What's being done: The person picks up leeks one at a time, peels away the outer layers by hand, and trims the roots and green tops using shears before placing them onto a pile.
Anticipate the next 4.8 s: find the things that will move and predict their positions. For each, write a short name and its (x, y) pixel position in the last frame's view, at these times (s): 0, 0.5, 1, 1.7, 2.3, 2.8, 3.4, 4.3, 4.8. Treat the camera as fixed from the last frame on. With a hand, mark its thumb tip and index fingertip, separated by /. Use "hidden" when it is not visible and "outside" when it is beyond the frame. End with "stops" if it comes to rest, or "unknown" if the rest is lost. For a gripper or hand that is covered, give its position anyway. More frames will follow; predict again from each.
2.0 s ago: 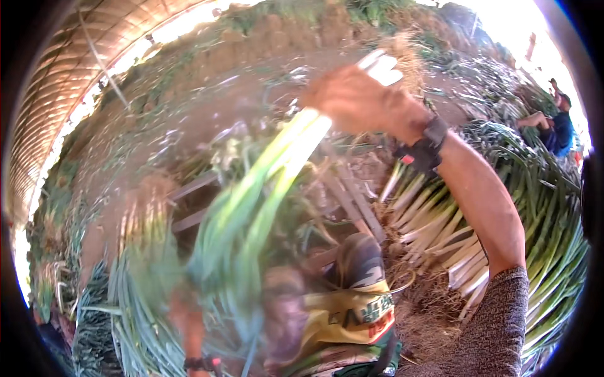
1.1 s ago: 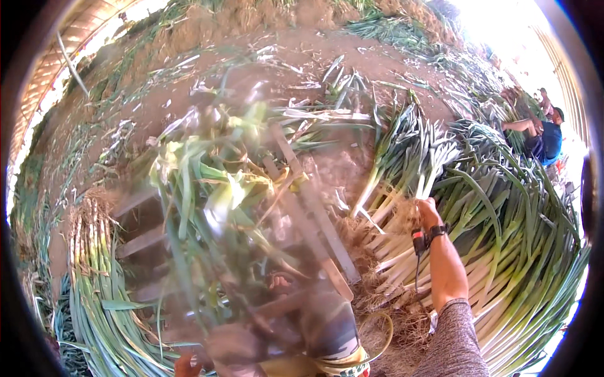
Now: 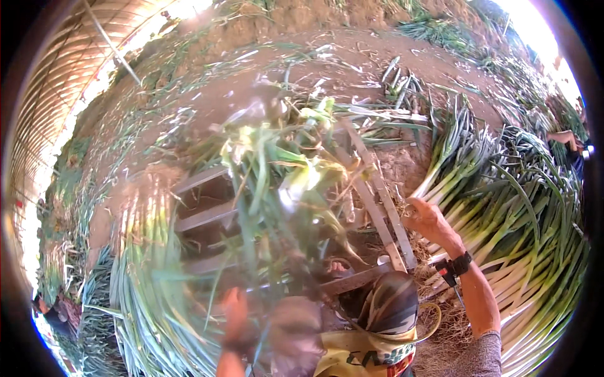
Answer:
long flat metal blade: (370, 207) (368, 193) (340, 163) (347, 150) (354, 138) (320, 131) (291, 142) (245, 114) (240, 162)
heap of leek peelings: (278, 179) (278, 179) (278, 179) (192, 100) (238, 145) (238, 145) (238, 145) (221, 145) (228, 148)
left hand: (242, 292)/(240, 291) (248, 288)/(247, 289) (253, 289)/(251, 292) stops
right hand: (403, 221)/(410, 202) (396, 251)/(406, 240) (380, 155)/(383, 158) (241, 95)/(242, 93) (402, 117)/(403, 117) (372, 118)/(372, 119) (324, 122)/(327, 124) (259, 107)/(268, 105) (265, 150)/(267, 150)

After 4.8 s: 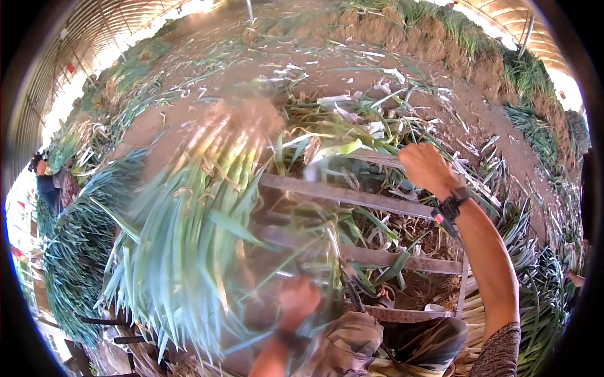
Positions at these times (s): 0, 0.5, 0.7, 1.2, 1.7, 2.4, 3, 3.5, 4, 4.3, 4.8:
long flat metal blade: (370, 156) (393, 190) (402, 203) (423, 238) (432, 248) (439, 248) stops
heap of leek peelings: (344, 132) (344, 118) (365, 129) stops
long loose leek leaf: hidden (333, 255) (333, 255) (333, 255) (308, 247) (364, 126) hidden hidden hidden hidden hidden
shears with a cord: (351, 287) (351, 287) (351, 287) (351, 287) (351, 287) (351, 287) (351, 287) (351, 287) (351, 287) (351, 287) (475, 274)
left hand: (313, 286)/(310, 280) (316, 285)/(312, 279) (315, 285)/(311, 280) (346, 297)/(334, 280) (302, 258)/(295, 244) (357, 130)/(303, 90) (307, 288)/(296, 279) (317, 287)/(308, 278) (318, 285)/(309, 278) (318, 286)/(310, 279) (296, 327)/(299, 318)
right hand: (414, 166)/(413, 166) (409, 125)/(410, 125) (438, 150)/(439, 151) (460, 286)/(461, 289) (443, 306)/(451, 305) (385, 316)/(383, 296) (372, 305)/(371, 285) (376, 295)/(378, 274) (382, 292)/(381, 274) (381, 300)/(388, 276) (471, 293)/(460, 271)

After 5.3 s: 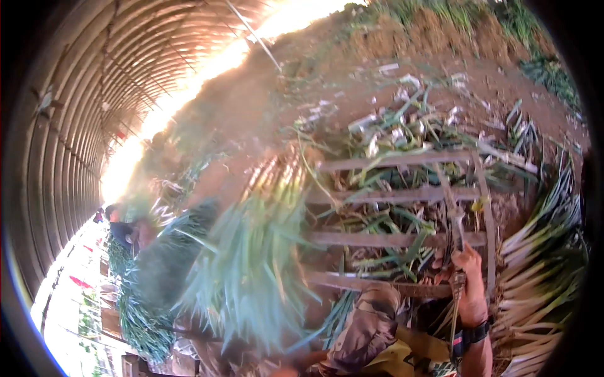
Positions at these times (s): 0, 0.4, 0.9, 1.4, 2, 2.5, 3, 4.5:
shears with a cord: (454, 226) (436, 209) (424, 210) (400, 212) (407, 215) (397, 215) (400, 220) (393, 217)
bunch of unpeeled leeks: (281, 217) (281, 217) (281, 217) (281, 217) (287, 204) (286, 204) (288, 202) (328, 215)
left hand: (350, 349)/(352, 343) (390, 318)/(388, 308) (325, 341)/(327, 341) (295, 238)/(284, 227) (296, 199)/(274, 192) (295, 198)/(276, 192) (294, 196)/(272, 191) (315, 238)/(306, 231)
right hand: (458, 250)/(448, 241) (443, 254)/(443, 249) (431, 247)/(434, 237) (411, 237)/(412, 234) (411, 244)/(425, 239) (400, 243)/(417, 240) (402, 246)/(417, 248) (394, 250)/(407, 240)

